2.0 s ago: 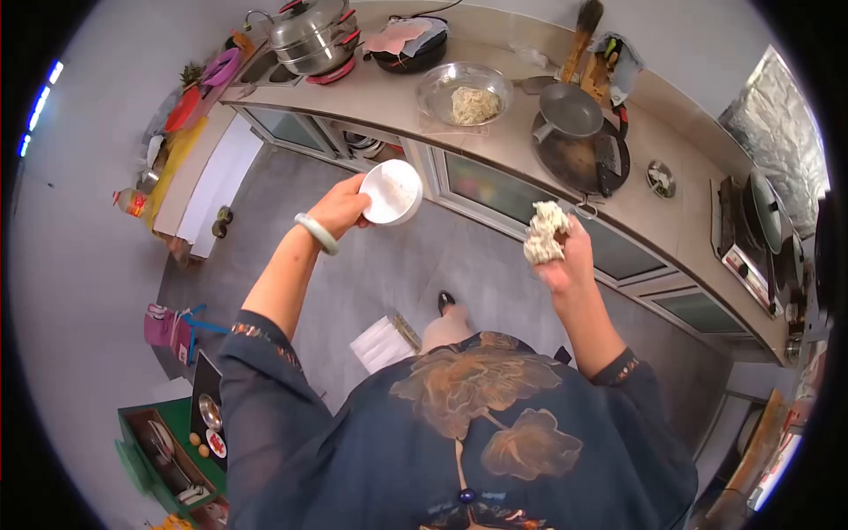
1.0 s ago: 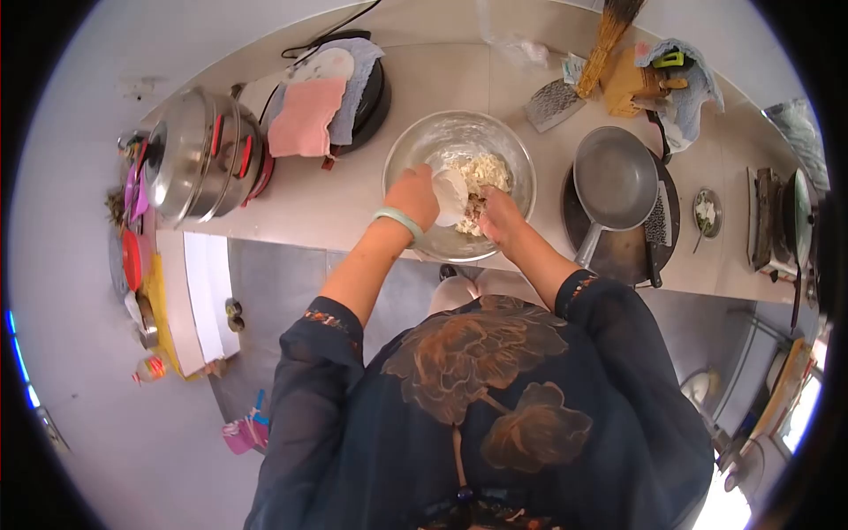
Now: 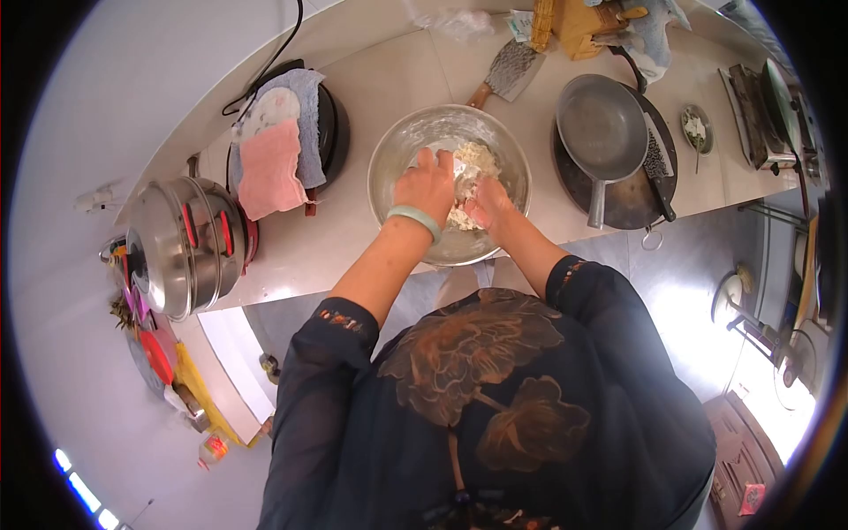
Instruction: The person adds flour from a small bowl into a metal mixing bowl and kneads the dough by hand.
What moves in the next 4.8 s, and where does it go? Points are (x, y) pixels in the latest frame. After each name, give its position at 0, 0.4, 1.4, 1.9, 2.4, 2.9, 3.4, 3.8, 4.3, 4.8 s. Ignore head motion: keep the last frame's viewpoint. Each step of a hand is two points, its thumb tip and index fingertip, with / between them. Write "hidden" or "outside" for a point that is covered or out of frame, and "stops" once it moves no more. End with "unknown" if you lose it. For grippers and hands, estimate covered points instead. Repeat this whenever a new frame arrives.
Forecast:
small white bowl: (452, 170) (442, 184) (383, 248) (393, 207) (424, 184) (448, 166) (428, 152) (406, 178) (365, 235) (408, 212)
lump of floury dough: (473, 175) (473, 178) (462, 186) (461, 176) (471, 175) (474, 171) (463, 178) (464, 173) (455, 180) (459, 174)
left hand: (434, 187)/(436, 163) (416, 193)/(415, 162) (367, 262)/(365, 238) (367, 218)/(363, 190) (396, 186)/(399, 158) (424, 176)/(429, 150) (409, 167)/(412, 138) (380, 188)/(381, 161) (355, 249)/(359, 224) (389, 224)/(388, 198)
right hand: (473, 175)/(456, 168) (472, 175)/(455, 167) (466, 183)/(457, 169) (459, 214)/(453, 207) (468, 216)/(460, 211) (461, 208)/(453, 197) (467, 210)/(448, 200) (468, 214)/(449, 202) (465, 198)/(462, 178) (460, 200)/(463, 183)

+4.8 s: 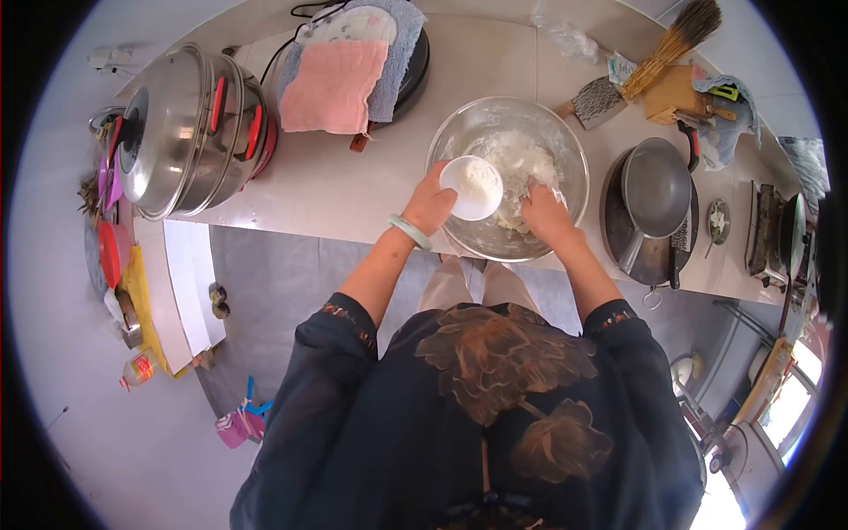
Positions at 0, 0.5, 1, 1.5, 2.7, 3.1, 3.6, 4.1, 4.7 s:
small white bowl: (472, 188) (499, 182) (499, 176) (381, 184) stops
lump of floury dough: (517, 172) (528, 159) (532, 158) (511, 176) (513, 181) stops
left hand: (449, 191)/(455, 165) (473, 184)/(472, 159) (477, 183)/(471, 157) (370, 191)/(361, 185) (428, 223)/(418, 216) (442, 217)/(437, 217) (452, 214)/(444, 196) (528, 231)/(530, 232) (527, 231)/(536, 232)
right hand: (523, 197)/(527, 183) (516, 196)/(519, 179) (512, 188)/(516, 166) (532, 187)/(541, 171) (518, 143)/(514, 133) (507, 139)/(496, 126) (542, 176)/(535, 162) (538, 168)/(524, 163) (547, 173)/(537, 160)

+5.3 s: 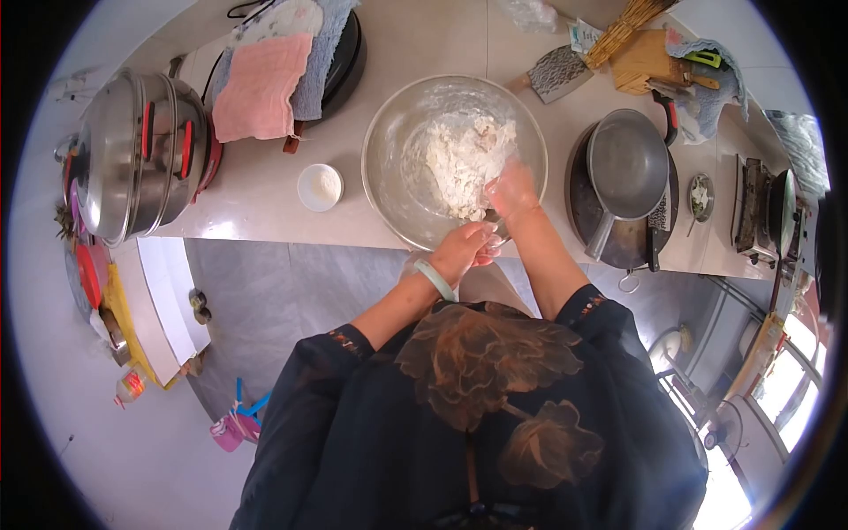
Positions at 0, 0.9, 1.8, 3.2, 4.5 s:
left hand: (487, 226)/(496, 230) (481, 183)/(486, 199) (460, 169)/(472, 188) (468, 161)/(458, 166) (453, 138)/(460, 169)
right hand: (491, 161)/(488, 154) (499, 152)/(478, 142) (506, 156)/(487, 142) (511, 158)/(493, 144) (511, 167)/(485, 149)

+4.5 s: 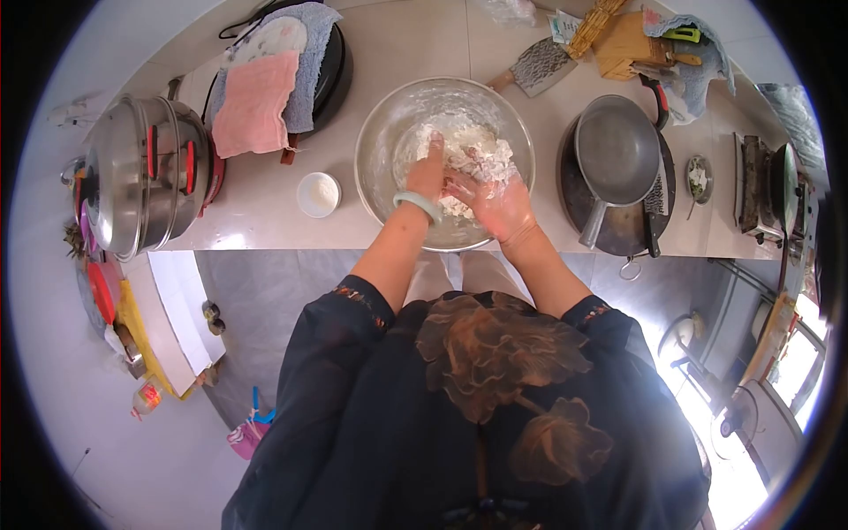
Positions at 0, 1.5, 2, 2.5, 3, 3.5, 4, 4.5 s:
left hand: (439, 139)/(450, 168) (458, 171)/(447, 187) (445, 168)/(445, 177) (439, 156)/(444, 172) (432, 145)/(454, 153) (432, 153)/(456, 162) (472, 177)/(477, 171) (463, 156)/(463, 168)
right hand: (492, 162)/(468, 147) (452, 178)/(466, 179) (460, 171)/(479, 170) (478, 162)/(475, 165) (453, 168)/(454, 159) (470, 138)/(480, 132) (487, 136)/(454, 143) (493, 146)/(458, 145)

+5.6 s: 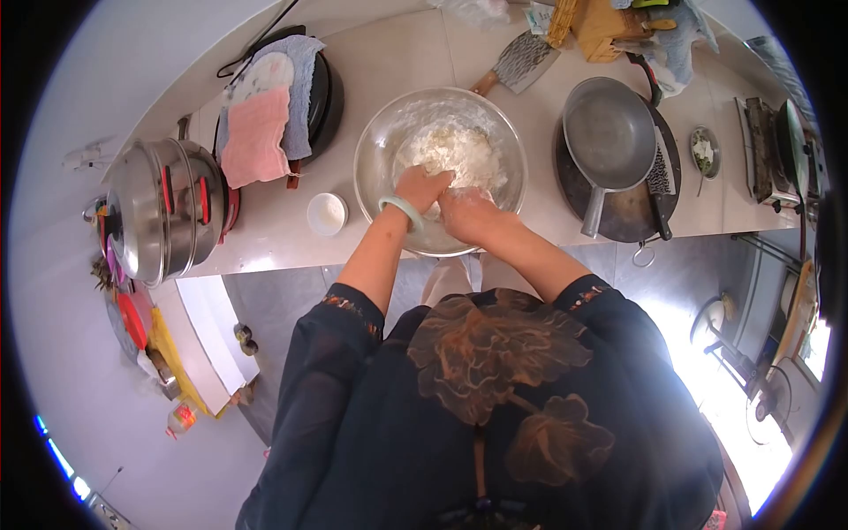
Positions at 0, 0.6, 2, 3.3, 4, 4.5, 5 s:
left hand: (451, 171)/(436, 185) (431, 151)/(427, 179) (446, 155)/(438, 153) (440, 141)/(433, 152) (454, 173)/(449, 165) (436, 149)/(426, 157) (450, 163)/(448, 161)
right hand: (446, 211)/(443, 201) (464, 214)/(448, 170) (469, 200)/(450, 174) (456, 209)/(442, 186) (455, 221)/(445, 210) (460, 219)/(444, 197) (458, 216)/(445, 205)

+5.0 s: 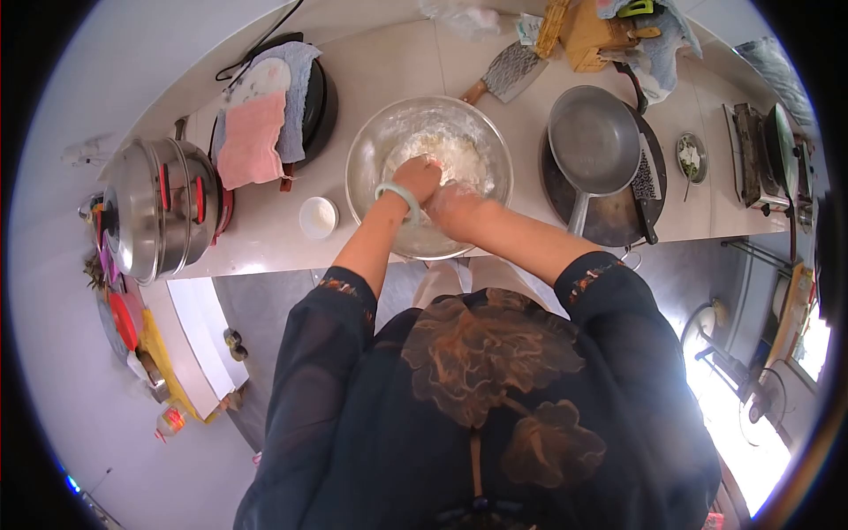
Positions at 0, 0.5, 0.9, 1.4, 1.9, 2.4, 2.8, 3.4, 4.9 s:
left hand: (438, 168)/(436, 167) (433, 155)/(421, 163) (450, 155)/(434, 165) (428, 138)/(431, 165) (446, 159)/(440, 149) (432, 157)/(434, 164) (455, 158)/(437, 164) (442, 156)/(450, 161) (388, 150)/(431, 163)
right hand: (445, 220)/(433, 209) (452, 210)/(435, 186) (438, 211)/(427, 196) (439, 217)/(434, 216) (441, 207)/(436, 197) (434, 221)/(426, 206) (443, 223)/(440, 215) (438, 231)/(434, 216) (450, 173)/(454, 172)

